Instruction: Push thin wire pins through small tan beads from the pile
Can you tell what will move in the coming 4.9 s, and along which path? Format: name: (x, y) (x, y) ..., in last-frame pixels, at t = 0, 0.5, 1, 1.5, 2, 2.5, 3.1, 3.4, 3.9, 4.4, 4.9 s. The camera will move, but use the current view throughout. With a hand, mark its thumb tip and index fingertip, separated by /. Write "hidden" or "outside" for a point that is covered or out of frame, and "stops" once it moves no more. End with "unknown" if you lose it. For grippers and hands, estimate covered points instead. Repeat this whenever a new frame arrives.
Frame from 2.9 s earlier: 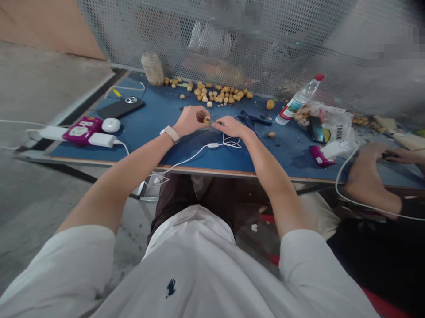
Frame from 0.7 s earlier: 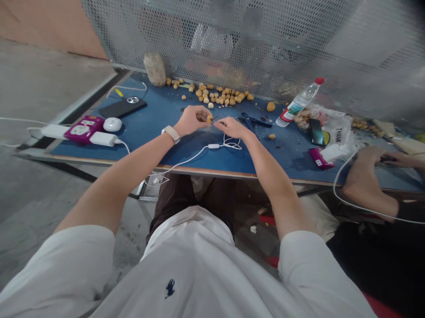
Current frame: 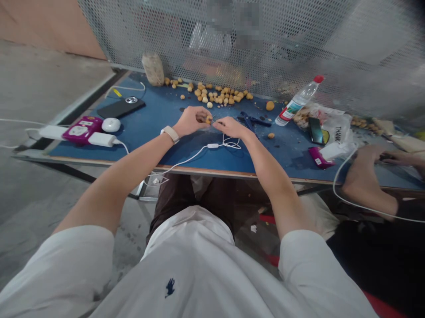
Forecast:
small tan bead: (209, 119) (208, 119) (208, 121) (207, 121) (207, 121) (206, 121) (203, 119) (196, 114) hidden hidden hidden
left hand: (211, 129)/(209, 119) (211, 128)/(208, 119) (210, 128)/(208, 120) (209, 129)/(207, 120) (208, 129)/(207, 120) (208, 129)/(207, 120) (205, 127)/(202, 119) (199, 121)/(198, 115) (215, 146)/(210, 145) (210, 141)/(208, 146) (214, 144)/(211, 146)

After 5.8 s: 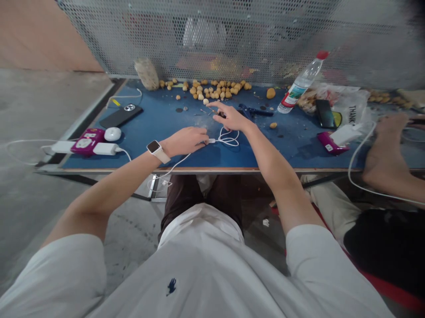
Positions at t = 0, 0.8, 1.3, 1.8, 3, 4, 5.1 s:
left hand: (202, 144)/(205, 146) (214, 110)/(202, 115) (216, 111)/(202, 118) unknown
right hand: (210, 117)/(207, 111) (203, 116)/(204, 111) (202, 115)/(206, 116) (200, 113)/(207, 114) (206, 113)/(203, 116) (206, 115)/(203, 118) (208, 117)/(206, 121)

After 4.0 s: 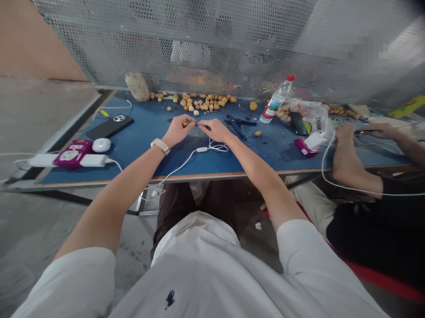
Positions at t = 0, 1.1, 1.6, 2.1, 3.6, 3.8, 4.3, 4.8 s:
small tan bead: (185, 123) (186, 124) (187, 125) (193, 127) hidden (192, 121) stops
small black tool with thin metal tip: (203, 126) (205, 127) (205, 129) (211, 125) (212, 126) (211, 126) (207, 124) (207, 125)
left hand: (194, 124)/(194, 124) (195, 125)/(192, 127) (197, 129)/(194, 131) (201, 134)/(199, 132) unknown
right hand: (198, 125)/(194, 128) (199, 127)/(197, 130) (199, 129)/(199, 134) (202, 125)/(205, 132) (202, 132)/(205, 128) (201, 130)/(203, 128) (195, 128)/(200, 130) (196, 127)/(201, 131)

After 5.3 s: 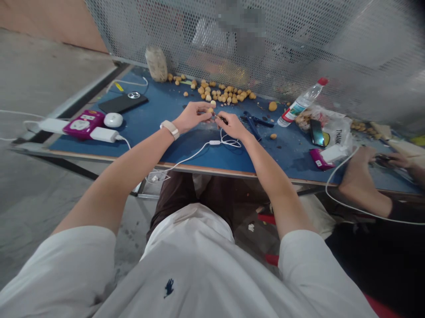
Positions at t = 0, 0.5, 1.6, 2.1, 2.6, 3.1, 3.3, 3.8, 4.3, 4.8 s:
left hand: (217, 115)/(216, 109) (218, 118)/(215, 112) (213, 124)/(212, 115) (214, 125)/(212, 115) (215, 126)/(211, 112) (214, 125)/(209, 114) (213, 127)/(209, 115) (214, 125)/(209, 114) (212, 125)/(207, 115) (211, 125)/(204, 115)

